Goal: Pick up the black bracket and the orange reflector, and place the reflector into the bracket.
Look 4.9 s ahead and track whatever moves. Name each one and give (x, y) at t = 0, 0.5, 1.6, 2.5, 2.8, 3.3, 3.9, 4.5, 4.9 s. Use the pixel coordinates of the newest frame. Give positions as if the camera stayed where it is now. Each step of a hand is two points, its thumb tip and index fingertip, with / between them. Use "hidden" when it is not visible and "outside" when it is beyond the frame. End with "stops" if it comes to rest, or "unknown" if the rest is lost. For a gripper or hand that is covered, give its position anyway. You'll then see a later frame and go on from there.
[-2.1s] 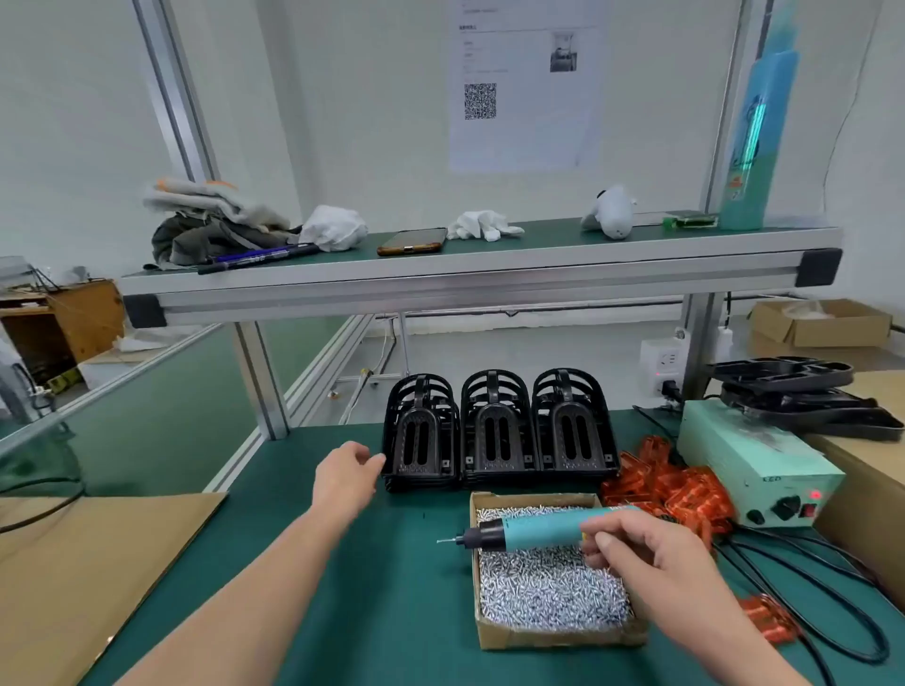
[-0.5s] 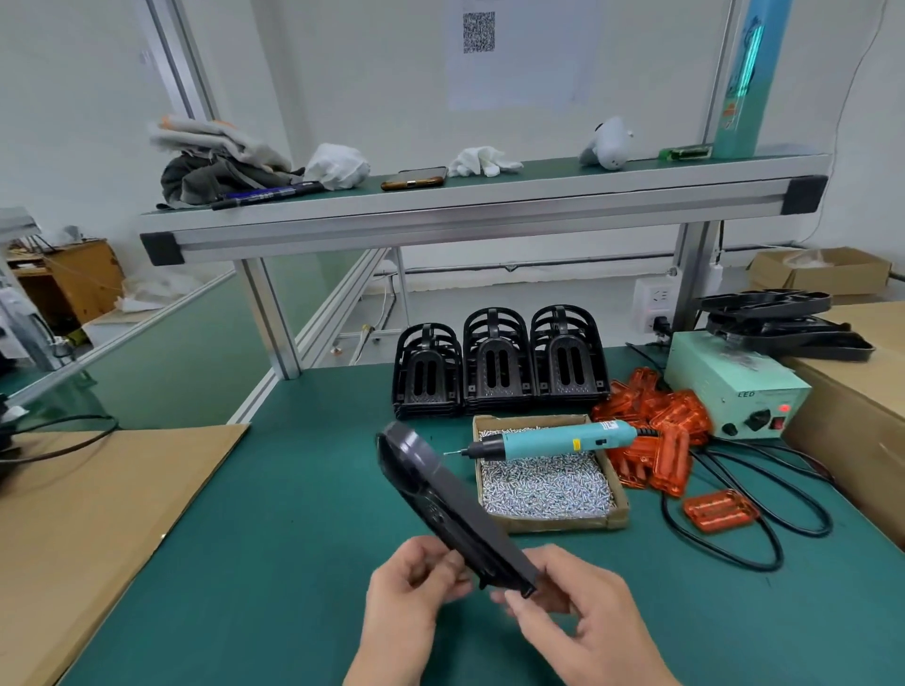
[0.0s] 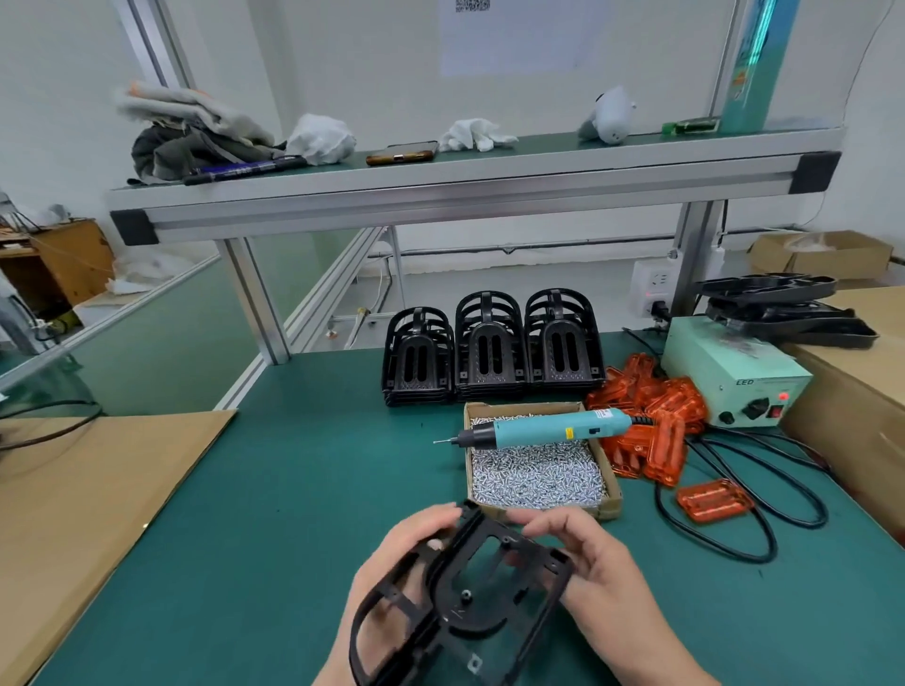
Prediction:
black plastic bracket: (460, 601) (467, 593) outside (508, 649) (491, 656) (495, 663) (486, 674) stops
orange reflector: (714, 499) (714, 499) (687, 497) (540, 520) (515, 527) (495, 544) (472, 552) (473, 563) (470, 583)
right hand: (524, 579)/(529, 549) (621, 514)/(608, 498) (713, 512)/(698, 495) (558, 538)/(545, 509) (536, 551)/(517, 520) (515, 567)/(497, 535) (497, 572)/(472, 535) (497, 594)/(488, 527) (489, 620)/(486, 560)

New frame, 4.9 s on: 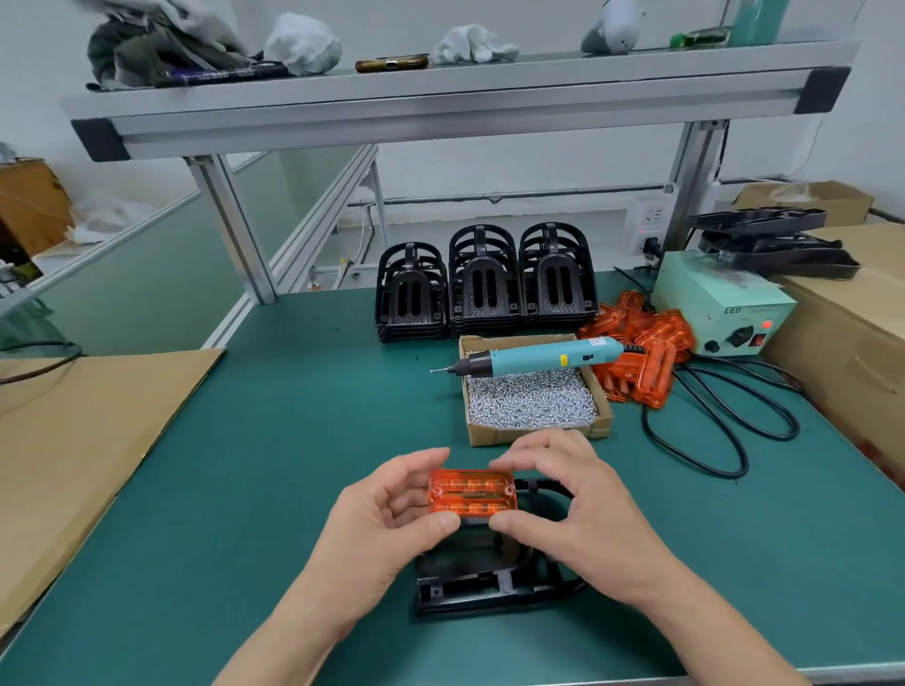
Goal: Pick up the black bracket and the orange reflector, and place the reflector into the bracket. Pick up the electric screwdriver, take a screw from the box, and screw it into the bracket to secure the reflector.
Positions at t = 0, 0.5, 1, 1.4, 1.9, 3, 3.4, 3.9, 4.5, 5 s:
teal electric screwdriver: (537, 358) (537, 358) (537, 358) (537, 358) (536, 362) (645, 348) (654, 340) (655, 347) (643, 334) (641, 330)
black plastic bracket: (492, 563) (492, 563) (492, 563) (491, 556) (537, 516) stops
orange reflector: (472, 492) (474, 527) (467, 542) (465, 546) (506, 513) stops
left hand: (458, 525)/(449, 459) (457, 551)/(460, 500) (431, 555)/(451, 525) (477, 607)/(475, 517) (519, 568)/(516, 508) (495, 432)/(501, 441) (519, 428)/(530, 422) (519, 418)/(523, 418) (514, 431)/(515, 414) (514, 420)/(510, 408)
right hand: (493, 518)/(488, 468) (486, 551)/(483, 508) (474, 553)/(475, 512) (481, 537)/(477, 522) (544, 350)/(546, 367) (661, 302)/(623, 312) (631, 298)/(630, 305) (636, 300)/(637, 312) (622, 285)/(635, 294) (620, 282)/(633, 296)

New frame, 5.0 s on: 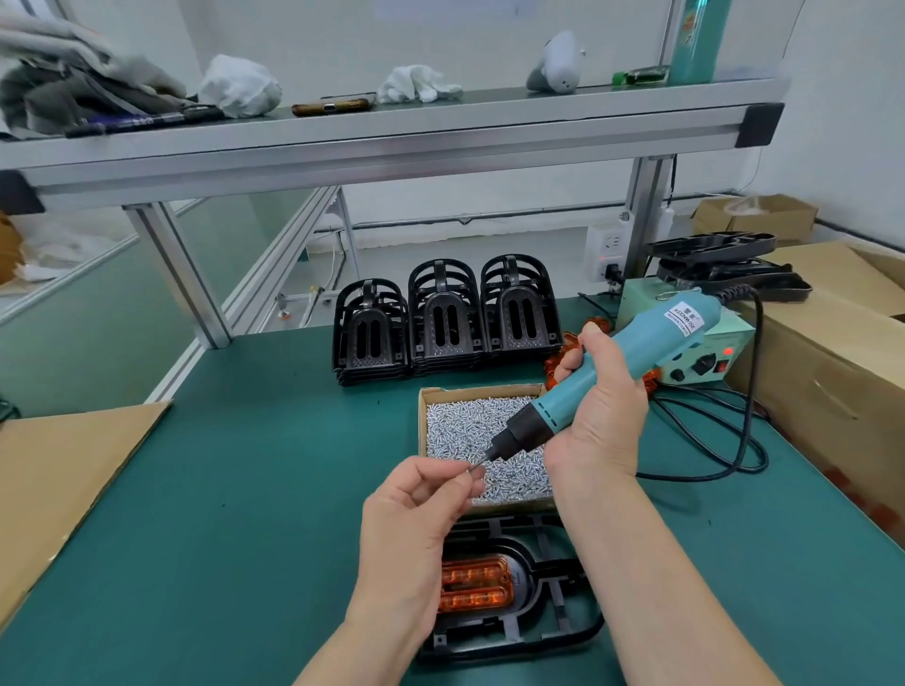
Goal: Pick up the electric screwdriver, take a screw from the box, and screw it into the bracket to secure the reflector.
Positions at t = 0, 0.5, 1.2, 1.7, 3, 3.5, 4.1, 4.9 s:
teal electric screwdriver: (601, 375) (609, 391) (602, 411) (580, 418) (673, 399) (645, 406) (634, 405) (614, 407)
orange reflector: (474, 584) (474, 584) (487, 583) (491, 581) (491, 583) (478, 581) stops
small silver screw: (471, 468) (477, 501) (511, 573) hidden hidden hidden hidden hidden
left hand: (473, 480)/(467, 468) (474, 521)/(459, 455) (507, 650)/(498, 583) (515, 649)/(500, 581) (491, 545)/(491, 538) (491, 471)/(492, 478) (484, 478)/(486, 474) (490, 522)/(472, 484)
right hand: (576, 326)/(591, 339) (577, 345)/(596, 362) (544, 396)/(560, 407) (515, 414)/(525, 425) (675, 350)/(657, 367) (637, 360)/(627, 373) (622, 354)/(617, 365) (590, 353)/(603, 364)

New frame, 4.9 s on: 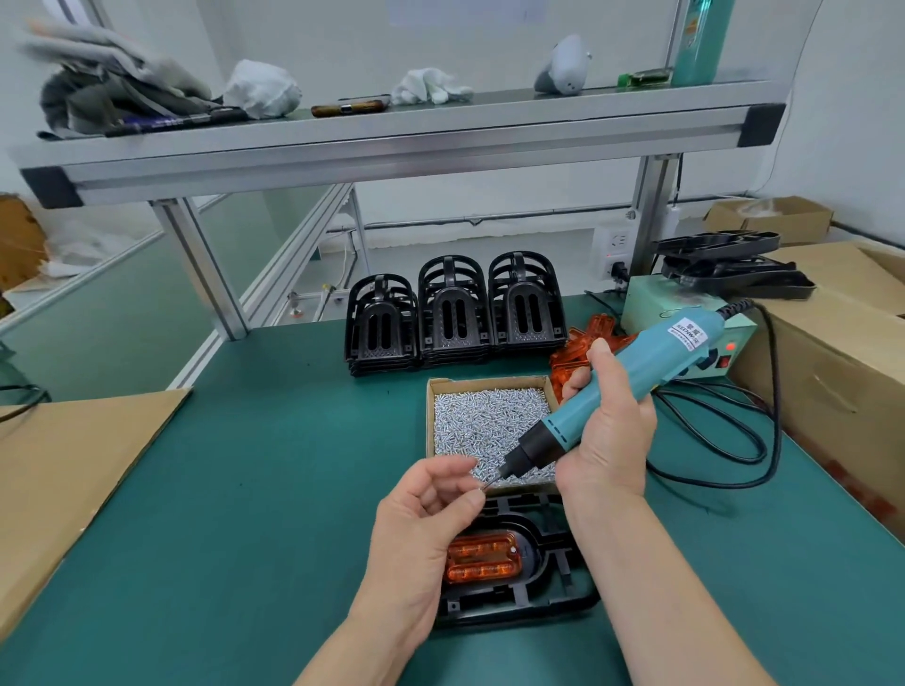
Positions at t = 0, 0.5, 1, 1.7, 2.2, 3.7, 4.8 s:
teal electric screwdriver: (611, 392) (603, 404) (583, 396) (520, 404) (475, 404) (697, 450) (679, 468)
black plastic bracket: (512, 559) (512, 559) (512, 559) (512, 563) (514, 560) (523, 560) (450, 516)
orange reflector: (482, 557) (482, 557) (482, 557) (482, 557) (482, 557) (483, 556) (409, 516)
small silver screw: (484, 487) (470, 495) (455, 519) hidden hidden hidden hidden
left hand: (491, 499)/(475, 464) (470, 500)/(471, 484) (459, 529)/(457, 490) (475, 626)/(452, 543) (476, 623)/(452, 546) (475, 625)/(464, 586) (390, 573)/(391, 545)
right hand: (589, 341)/(602, 352) (585, 357)/(594, 370) (552, 359)/(562, 383) (468, 398)/(476, 408) (421, 410)/(434, 427) (690, 420)/(710, 441) (571, 483)/(540, 418)

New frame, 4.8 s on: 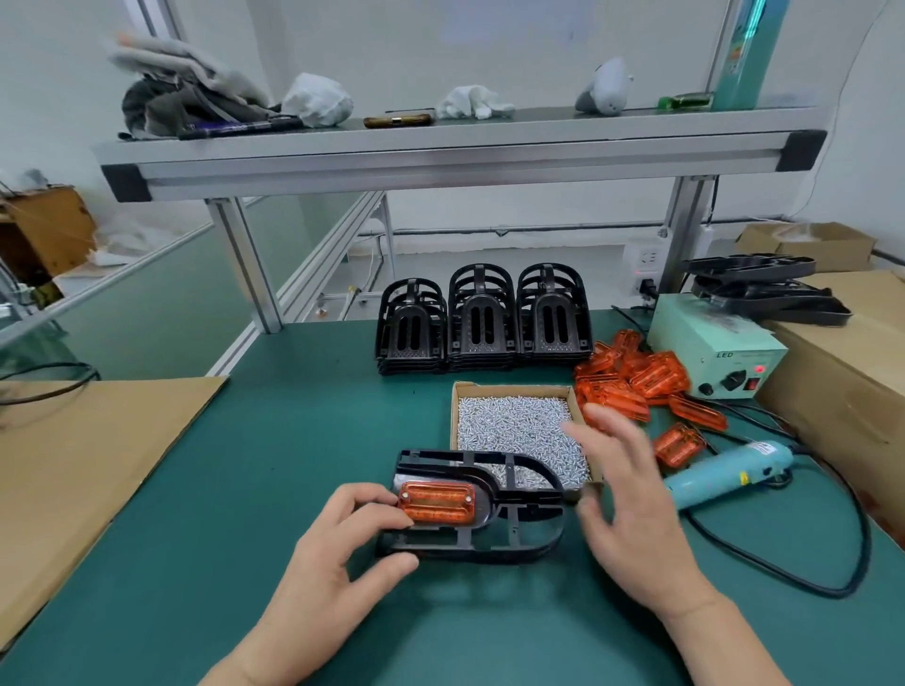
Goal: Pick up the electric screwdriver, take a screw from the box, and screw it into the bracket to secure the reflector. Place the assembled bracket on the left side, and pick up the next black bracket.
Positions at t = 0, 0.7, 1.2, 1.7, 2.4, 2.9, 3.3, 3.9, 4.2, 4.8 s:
black plastic bracket: (477, 505) (404, 424) (331, 387) (296, 360) (265, 343) stops
orange reflector: (437, 502) (370, 421) (304, 386) (276, 356) (250, 337) stops
orange reflector: (679, 446) (679, 446) (679, 446) (679, 446) (679, 446) (679, 446) (679, 446) (671, 444) (666, 444) (658, 443)
left hand: (413, 558)/(415, 532) (345, 454)/(344, 440) (276, 425)/(272, 419) (243, 376)/(241, 377) (288, 367)/(282, 372) (299, 372)/(276, 353) (317, 407)/(289, 384) (387, 389)/(387, 351) (393, 334)/(369, 336) (387, 349)/(386, 341)
right hand: (590, 488)/(564, 422) (476, 414)/(463, 437) (362, 465)/(355, 418) (354, 486)/(334, 459) (361, 477)/(344, 456) (362, 470)/(350, 448) (368, 457)/(350, 440) (653, 431)/(658, 424) (646, 430)/(654, 424) (659, 429)/(652, 422)

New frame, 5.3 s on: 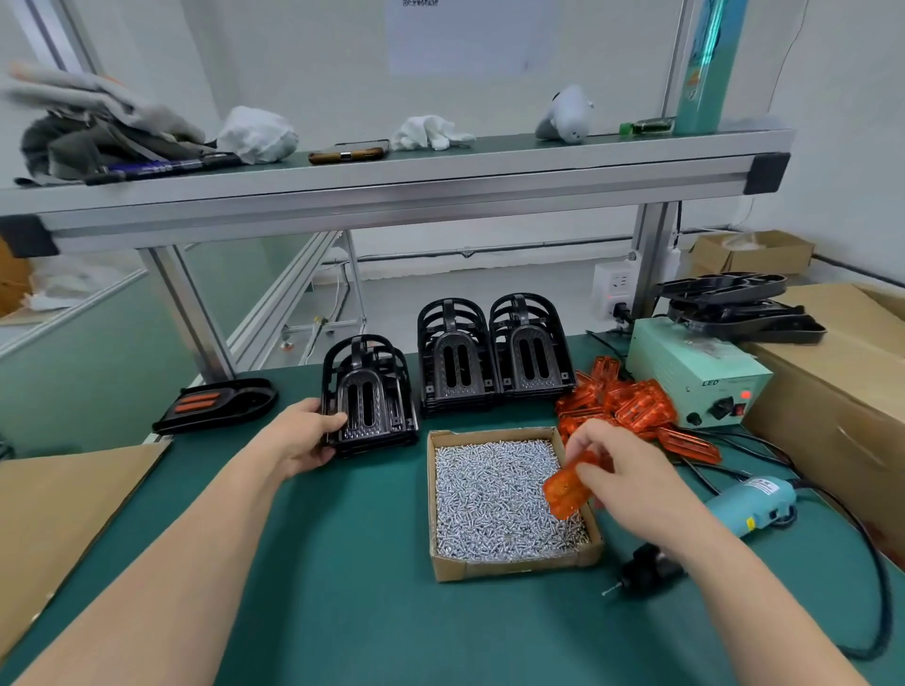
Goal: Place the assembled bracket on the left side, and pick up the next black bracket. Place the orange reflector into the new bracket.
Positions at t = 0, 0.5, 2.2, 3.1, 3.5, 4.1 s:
black plastic bracket: (368, 390) (372, 394) (381, 601) (462, 621) (456, 622) (476, 678)
orange reflector: (571, 485) (465, 537) (441, 545) (494, 479) (483, 495) (461, 554)
left hand: (344, 421)/(346, 408) (333, 416)/(342, 418) (387, 502)/(411, 487) (398, 537)/(400, 526) (364, 636)/(360, 607) outside
right hand: (583, 468)/(568, 466) (487, 497)/(469, 502) (466, 502)/(453, 511) (522, 462)/(509, 459) (511, 472)/(501, 474) (485, 511)/(479, 517)

